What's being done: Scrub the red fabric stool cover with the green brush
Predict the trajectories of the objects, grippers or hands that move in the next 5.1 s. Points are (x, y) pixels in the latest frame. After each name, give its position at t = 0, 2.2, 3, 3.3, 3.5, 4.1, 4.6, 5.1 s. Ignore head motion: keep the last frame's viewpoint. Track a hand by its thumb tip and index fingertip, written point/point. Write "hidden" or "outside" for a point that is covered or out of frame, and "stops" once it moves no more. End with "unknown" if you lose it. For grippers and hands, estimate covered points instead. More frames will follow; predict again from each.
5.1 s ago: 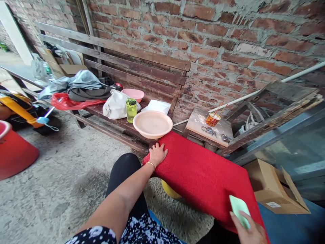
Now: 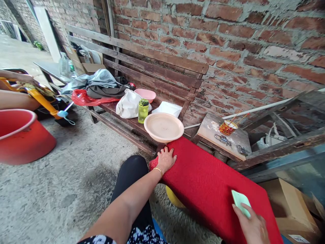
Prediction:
light green scrub brush: (242, 203) (214, 174) (243, 196) (202, 166) (194, 162) (232, 203) (199, 186) (221, 203)
right hand: (231, 200)/(233, 199) (210, 176)/(212, 175) (238, 196)/(240, 198) (200, 171)/(201, 168) (192, 167)/(192, 163) (227, 206)/(230, 205) (197, 193)/(198, 186) (218, 208)/(220, 204)

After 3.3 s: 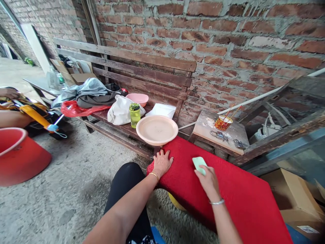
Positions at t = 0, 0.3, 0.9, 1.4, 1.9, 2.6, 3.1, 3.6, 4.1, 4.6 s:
light green scrub brush: (200, 165) (192, 162) (233, 200) (198, 186) (221, 202) (251, 226) (182, 185) (253, 224) (199, 197) (249, 223)
right hand: (198, 170)/(199, 167) (190, 167)/(190, 163) (228, 205)/(232, 202) (197, 194)/(197, 187) (218, 208)/(221, 203) (244, 226)/(247, 223) (182, 194)/(182, 186) (242, 224)/(247, 220) (198, 206)/(197, 198) (242, 227)/(244, 220)

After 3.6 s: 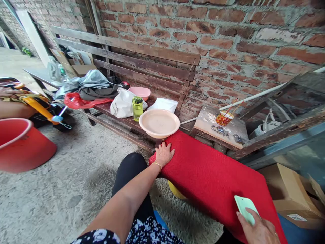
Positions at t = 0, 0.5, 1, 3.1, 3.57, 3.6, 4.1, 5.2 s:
light green scrub brush: (247, 210) (198, 186) (243, 209) hidden (210, 175) (203, 172) (230, 195) (184, 171)
left hand: (174, 150)/(170, 143) (174, 150)/(170, 143) (174, 150)/(170, 143) (174, 150)/(170, 143) (174, 152)/(172, 145) (174, 152)/(171, 145) (173, 158)/(173, 152) (168, 158)/(167, 154)
right hand: (237, 210)/(241, 207) (196, 193)/(196, 187) (236, 212)/(238, 207) unknown

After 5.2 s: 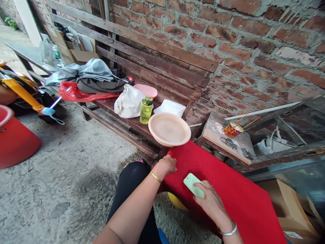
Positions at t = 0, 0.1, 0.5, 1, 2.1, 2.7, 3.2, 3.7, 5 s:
light green scrub brush: (194, 186) (202, 191) (218, 199) (216, 196) (197, 181) (199, 193) (198, 196) (186, 170) (214, 182)
left hand: (177, 169)/(175, 164) (177, 169)/(175, 164) (176, 165)/(174, 159) (171, 158)/(168, 153) (171, 158)/(169, 153) (173, 159)/(170, 153) (173, 159)/(171, 154) (172, 158)/(170, 154) (172, 162)/(172, 157)
right hand: (200, 197)/(195, 187) (207, 203)/(201, 193) (220, 209)/(216, 200) (213, 199)/(212, 192) (198, 188)/(194, 182) (201, 203)/(195, 192) (199, 206)/(193, 196) (187, 178)/(185, 173) (213, 188)/(213, 184)

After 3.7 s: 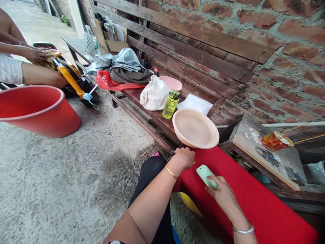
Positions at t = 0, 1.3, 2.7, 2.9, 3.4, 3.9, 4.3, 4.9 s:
light green scrub brush: (208, 177) (241, 199) (271, 235) (270, 233) (270, 234) (235, 191) (213, 164) outside
left hand: (194, 160)/(192, 155) (194, 165)/(193, 158) (197, 159)/(189, 150) (197, 159)/(189, 150) (197, 159)/(189, 151) (195, 157)/(186, 151) stops
right hand: (209, 186)/(206, 179) (240, 206)/(239, 201) (267, 239)/(264, 232) (266, 237)/(265, 232) (265, 237)/(265, 232) unknown

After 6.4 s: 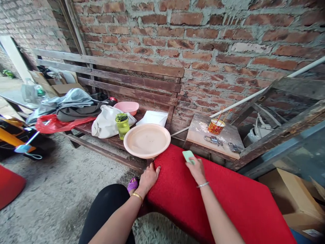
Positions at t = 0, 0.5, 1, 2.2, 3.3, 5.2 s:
light green scrub brush: (189, 157) (231, 171) (224, 172) (233, 188) (267, 220) outside
right hand: (187, 162)/(188, 159) (229, 176)/(230, 174) (220, 176)/(223, 175) (229, 191)/(231, 191) (263, 223)/(265, 224) outside

